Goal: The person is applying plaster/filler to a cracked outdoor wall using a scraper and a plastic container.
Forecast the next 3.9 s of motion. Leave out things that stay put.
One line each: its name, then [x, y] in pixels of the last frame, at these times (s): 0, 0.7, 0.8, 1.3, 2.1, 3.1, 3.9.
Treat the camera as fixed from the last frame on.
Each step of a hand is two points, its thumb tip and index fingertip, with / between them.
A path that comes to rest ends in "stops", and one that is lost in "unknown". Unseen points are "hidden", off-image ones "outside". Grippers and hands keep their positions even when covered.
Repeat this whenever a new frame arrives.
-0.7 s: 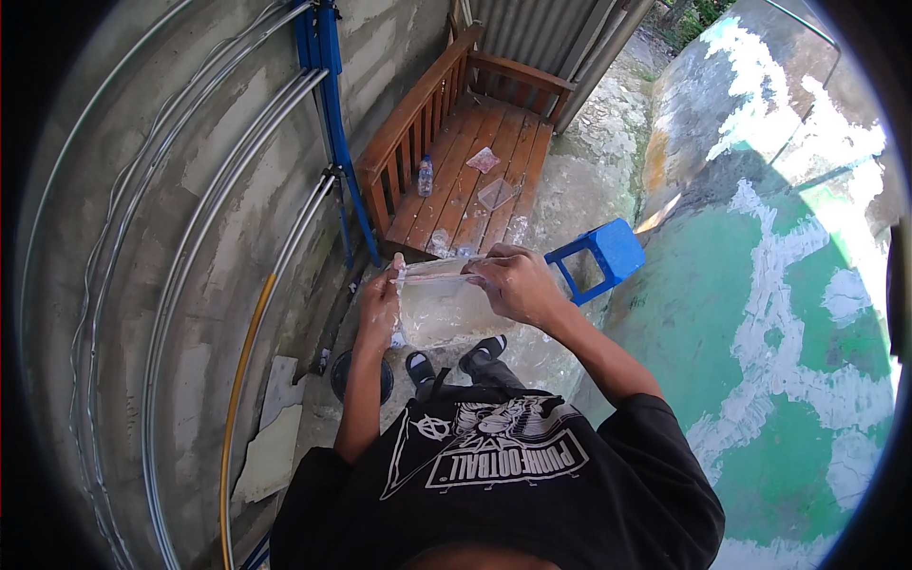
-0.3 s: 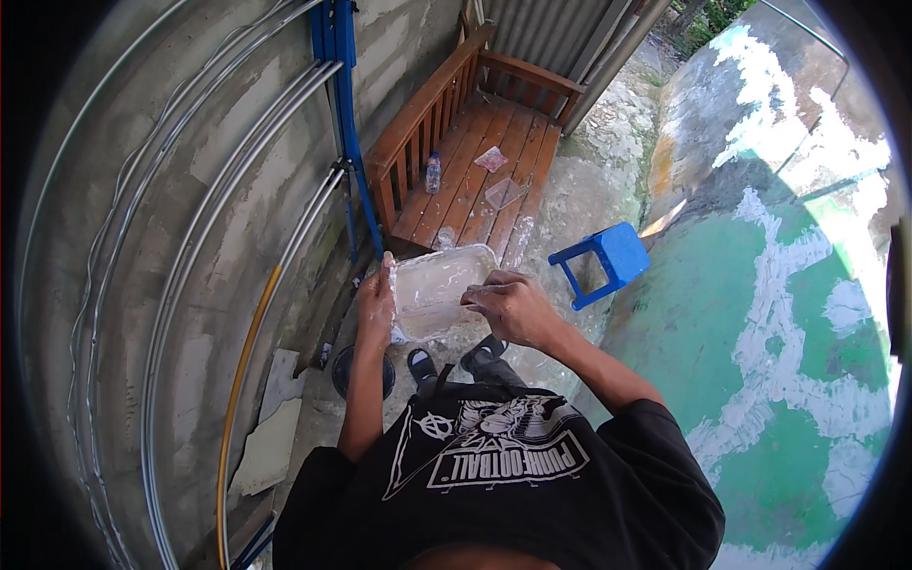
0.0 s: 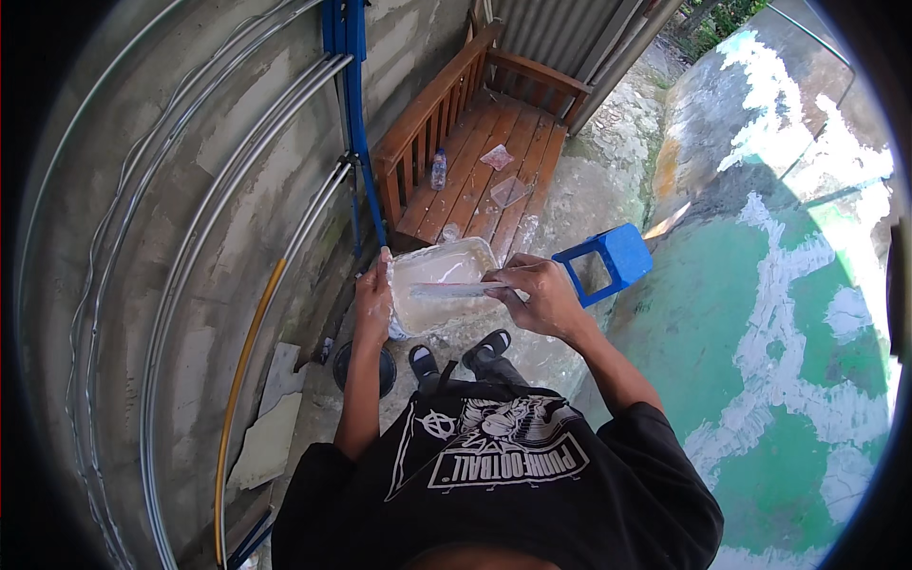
white plastic plaster container: [443, 284] [429, 301] [429, 296] [432, 302] [419, 319] [400, 305] [377, 338]
flat plaster-covered scraper: [456, 289] [417, 291] [417, 306] [426, 321] [413, 281] [358, 271] [343, 330]
left hand: [385, 253]/[405, 275] [377, 261]/[398, 276] [372, 261]/[393, 277] [371, 270]/[393, 284] [356, 289]/[381, 299] [335, 308]/[349, 303] [341, 352]/[334, 351]
right hand: [501, 300]/[490, 284] [469, 296]/[455, 286] [467, 307]/[453, 298] [476, 317]/[466, 308] [451, 293]/[447, 280] [434, 214]/[427, 191] [449, 262]/[449, 262]

